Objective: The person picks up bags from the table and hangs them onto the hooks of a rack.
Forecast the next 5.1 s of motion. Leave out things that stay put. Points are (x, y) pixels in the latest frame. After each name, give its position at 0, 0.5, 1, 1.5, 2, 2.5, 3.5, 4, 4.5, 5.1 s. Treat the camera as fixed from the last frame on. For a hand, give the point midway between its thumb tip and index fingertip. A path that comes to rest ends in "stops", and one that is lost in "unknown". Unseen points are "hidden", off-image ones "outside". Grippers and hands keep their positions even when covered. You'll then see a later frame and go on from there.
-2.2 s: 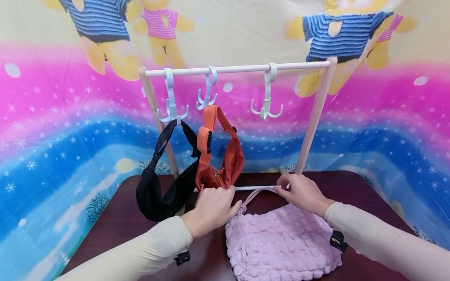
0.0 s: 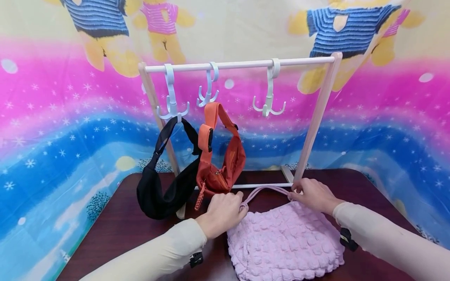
right hand: (293, 195) (296, 194) (294, 196) (293, 198) (297, 202) (296, 202) stops

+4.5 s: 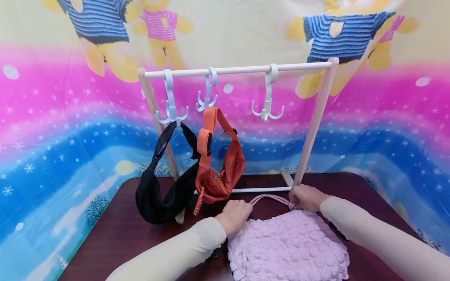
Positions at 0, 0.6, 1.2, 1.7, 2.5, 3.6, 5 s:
right hand: (296, 209) (297, 209) (297, 209) (297, 209) (298, 213) (298, 215) (299, 218)

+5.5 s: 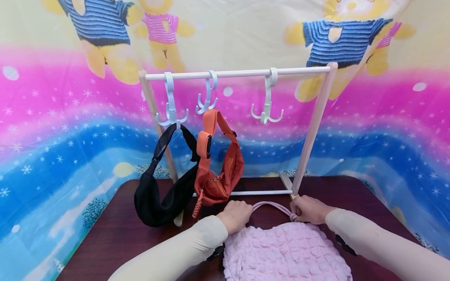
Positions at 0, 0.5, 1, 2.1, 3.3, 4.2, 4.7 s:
left hand: (250, 219) (250, 219) (248, 221) (247, 224) stops

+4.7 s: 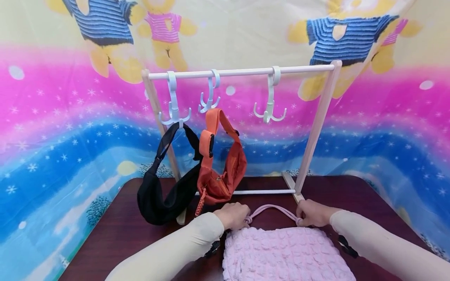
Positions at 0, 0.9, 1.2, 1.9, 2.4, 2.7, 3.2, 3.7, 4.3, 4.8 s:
left hand: (249, 227) (249, 224) (248, 223) (248, 218) (248, 216) (248, 215) (248, 211) (247, 210) (247, 207) (246, 205)
right hand: (302, 226) (302, 225) (303, 224) (305, 220) (302, 215) (302, 214) (301, 212) (303, 209) (302, 204) (302, 201)

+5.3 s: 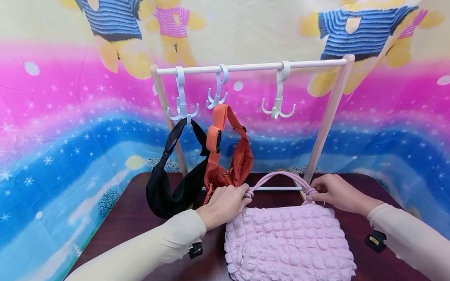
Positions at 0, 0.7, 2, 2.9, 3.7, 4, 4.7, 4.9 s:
pink quilted handbag: (288, 240) (287, 236) (283, 229) (280, 219) (278, 211) (277, 209) (275, 202) (274, 201)
left hand: (253, 199) (252, 196) (249, 187) (249, 181) (249, 177) (249, 176) (247, 173) (247, 171)
right hand: (310, 199) (311, 194) (313, 185) (314, 178) (313, 172) (313, 172) (311, 169) (311, 168)

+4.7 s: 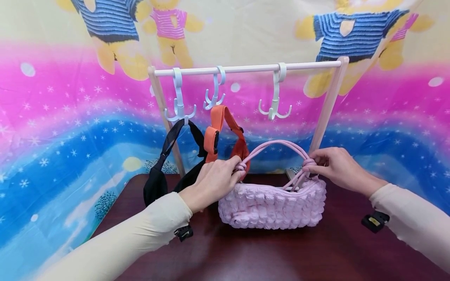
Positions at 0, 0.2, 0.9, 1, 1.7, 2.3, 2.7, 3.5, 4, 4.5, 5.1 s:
pink quilted handbag: (272, 202) (272, 201) (270, 199) (270, 199) (270, 196) (270, 194) (270, 192) (270, 188) (270, 186) (270, 183) (268, 180)
left hand: (244, 173) (244, 171) (244, 167) (244, 166) (244, 161) (244, 158) (244, 156) (244, 149) (246, 144) (244, 139) (243, 136)
right hand: (307, 168) (307, 167) (306, 163) (305, 162) (306, 158) (306, 156) (305, 154) (307, 148) (309, 145) (307, 141) (304, 139)

